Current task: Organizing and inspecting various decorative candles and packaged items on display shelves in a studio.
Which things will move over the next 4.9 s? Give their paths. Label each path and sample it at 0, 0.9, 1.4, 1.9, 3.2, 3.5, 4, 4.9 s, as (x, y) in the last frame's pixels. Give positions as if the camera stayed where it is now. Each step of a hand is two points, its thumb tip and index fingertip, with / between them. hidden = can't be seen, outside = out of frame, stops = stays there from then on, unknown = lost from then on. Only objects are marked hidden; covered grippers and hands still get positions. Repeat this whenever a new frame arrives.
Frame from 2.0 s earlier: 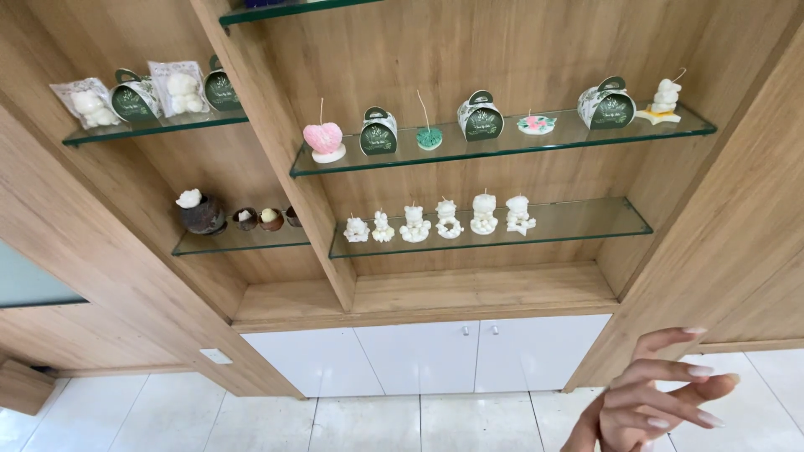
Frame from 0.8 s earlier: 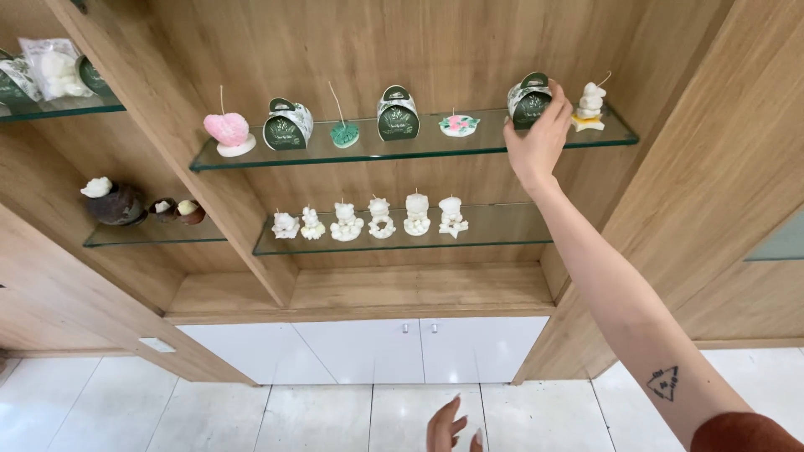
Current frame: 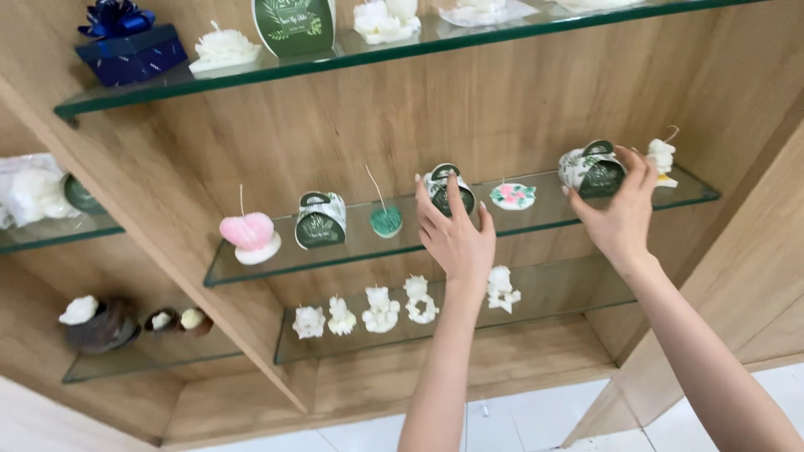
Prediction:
green and white leaf-print gift box: (320, 221) (320, 221) (320, 221) (305, 222) (240, 402) (368, 318) (396, 306) (448, 333)
left hand: (481, 206)/(449, 170) (466, 200)/(431, 171) (353, 229)/(295, 229) (330, 226)/(261, 225) (230, 350)/(248, 293) (298, 312)/(347, 258) (342, 306)/(380, 271) (458, 325)/(412, 272)
right hand: (569, 191)/(621, 150) (563, 194)/(608, 163) (555, 196)/(563, 191) (557, 195)/(600, 167) (573, 207)/(605, 180) (571, 213)/(609, 190) (477, 334)/(495, 270) (477, 318)/(472, 285)

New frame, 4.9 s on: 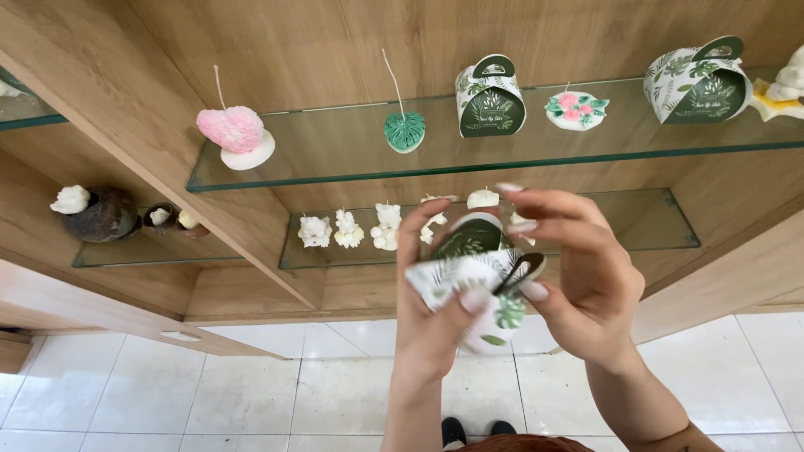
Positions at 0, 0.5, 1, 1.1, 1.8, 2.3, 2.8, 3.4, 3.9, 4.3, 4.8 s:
green and white leaf-print gift box: (475, 279) (494, 313) (499, 298) (503, 292) (489, 265) (489, 295) (474, 288) (510, 313) (527, 307) (525, 306) (522, 319)
left hand: (495, 286)/(438, 201) (550, 336)/(436, 279) (524, 310)/(530, 298) (530, 321)/(528, 311) (539, 369)/(443, 229) (481, 334)/(442, 227) (479, 303)/(440, 236) (531, 349)/(493, 261) (530, 347)/(502, 277) (533, 324)/(505, 276) (533, 355)/(509, 260)
right hand: (523, 280)/(521, 233) (581, 303)/(534, 237) (521, 362)/(512, 221) (514, 353)/(518, 212) (495, 324)/(512, 207) (493, 328)/(486, 256) (521, 308)/(525, 280) (543, 295)/(542, 261) (546, 326)/(540, 287) (540, 333)/(535, 303) (540, 337)/(537, 303)

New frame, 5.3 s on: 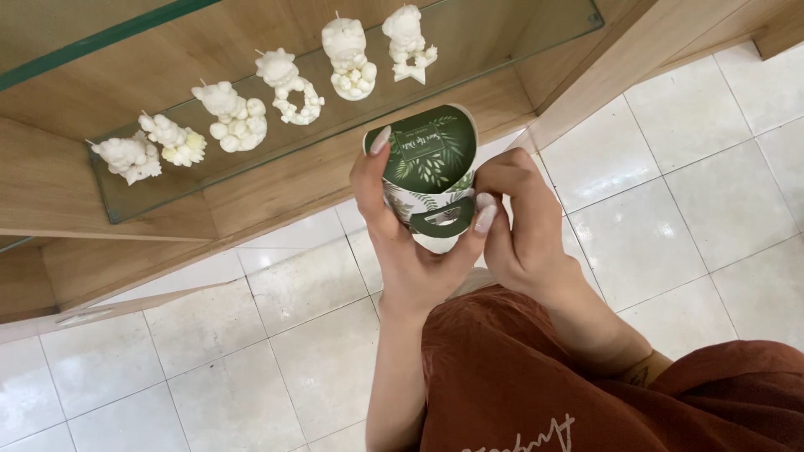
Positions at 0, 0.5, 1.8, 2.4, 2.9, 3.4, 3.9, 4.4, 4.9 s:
green and white leaf-print gift box: (425, 169) (424, 165) (418, 158) (429, 144) (418, 151) (425, 165) (434, 166) (428, 172) (419, 169)
left hand: (485, 209)/(384, 153) (491, 203)/(405, 163) (466, 188)/(411, 148) (470, 185)/(424, 139) (468, 190)/(403, 129) (397, 175)/(382, 127) (401, 254)/(363, 146) (409, 302)/(352, 203) (449, 251)/(366, 187)
right hand: (489, 191)/(487, 182) (493, 184)/(487, 168) (473, 178)/(469, 177) (483, 173)/(486, 182) (478, 176)/(441, 146) (454, 176)/(445, 130) (491, 178)/(491, 129) (481, 213)/(487, 124) (428, 203)/(445, 158)

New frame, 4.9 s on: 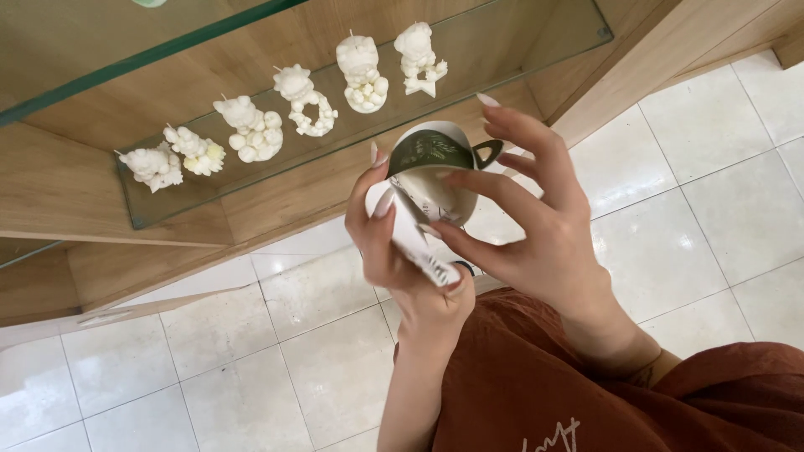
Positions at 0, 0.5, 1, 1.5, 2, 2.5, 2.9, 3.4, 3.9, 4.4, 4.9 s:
green and white leaf-print gift box: (427, 186) (421, 195) (422, 196) (430, 192) (440, 187) (436, 186) (406, 188) (409, 190) (443, 177) (444, 168) (451, 170)
round white candle in a wrapper: (427, 196) (427, 198) (503, 120) (560, 158) (584, 172) (570, 146) (543, 58) (540, 22) (534, 5) stops
left hand: (455, 265)/(377, 202) (461, 259)/(389, 195) (402, 241)/(359, 184) (402, 235)/(358, 187) (418, 229)/(372, 182) (411, 231)/(362, 185) (388, 263)/(333, 212) (419, 255)/(345, 214) (378, 218)/(373, 164) (377, 187)/(395, 135) (389, 172)/(422, 136)
right hand: (437, 216)/(454, 174) (444, 193)/(435, 168) (546, 129)/(515, 124) (556, 160)/(581, 155) (558, 174)/(596, 171) (550, 156)/(580, 144) (560, 80)/(553, 53) (556, 52)/(551, 10) (490, 173)/(471, 113) (434, 189)/(421, 148) (434, 192)/(435, 128)

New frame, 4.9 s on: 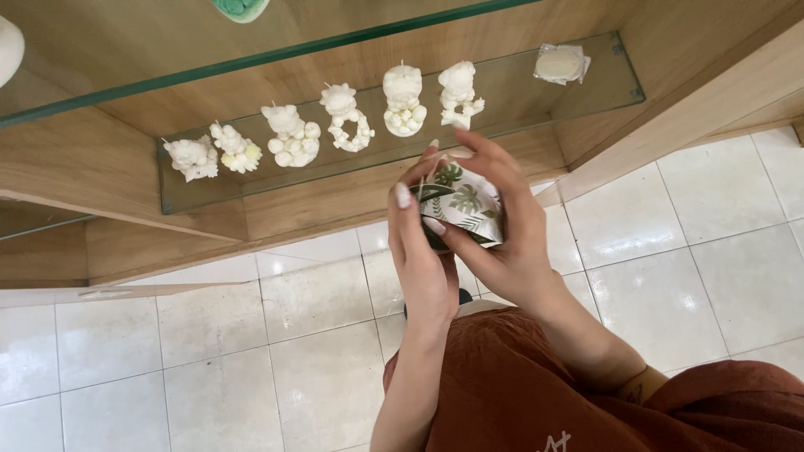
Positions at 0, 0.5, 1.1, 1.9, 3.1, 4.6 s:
green and white leaf-print gift box: (459, 205) (468, 208) (473, 209) (451, 212) (435, 229) (320, 250)
left hand: (398, 195)/(435, 165) (420, 197)/(446, 175) (428, 201)/(449, 186) (432, 233)/(430, 230) (442, 249)/(445, 238) (299, 305)/(234, 217)
right hand: (438, 222)/(450, 163) (444, 228)/(465, 193) (439, 233)/(460, 204) (470, 225)/(485, 197) (471, 211)/(477, 215) (334, 199)/(319, 176)

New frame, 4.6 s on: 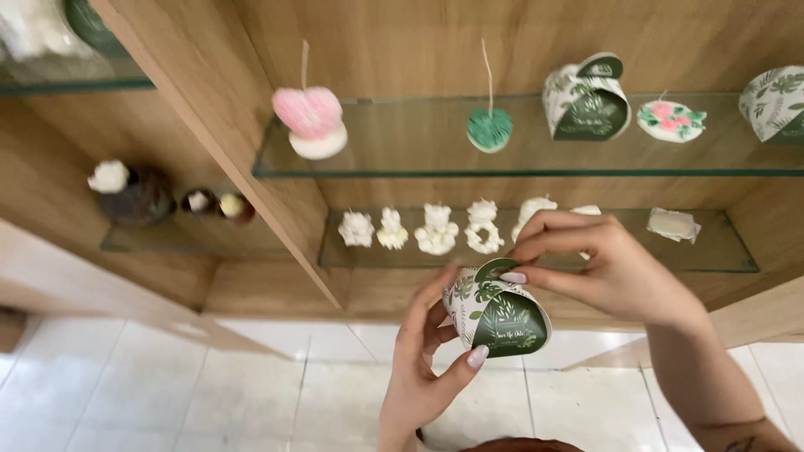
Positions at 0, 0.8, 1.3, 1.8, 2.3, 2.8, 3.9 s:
green and white leaf-print gift box: (496, 310) (395, 112) (402, 121) stops
green and white leaf-print gift box: (587, 100) (587, 100) (578, 105) (623, 133) (513, 261) (523, 275) (494, 283)
left hand: (481, 348)/(448, 269) (352, 295)/(347, 245) (398, 299)/(396, 250) (448, 309)/(441, 261) (534, 281)/(481, 201) (540, 292)/(482, 210) (505, 294)/(474, 229)
right hand: (525, 272)/(516, 254) (414, 80)/(418, 58) (598, 75)/(603, 54) (641, 86)/(640, 83) (555, 237)/(549, 224) (558, 247)/(554, 236) (537, 276)/(537, 255)

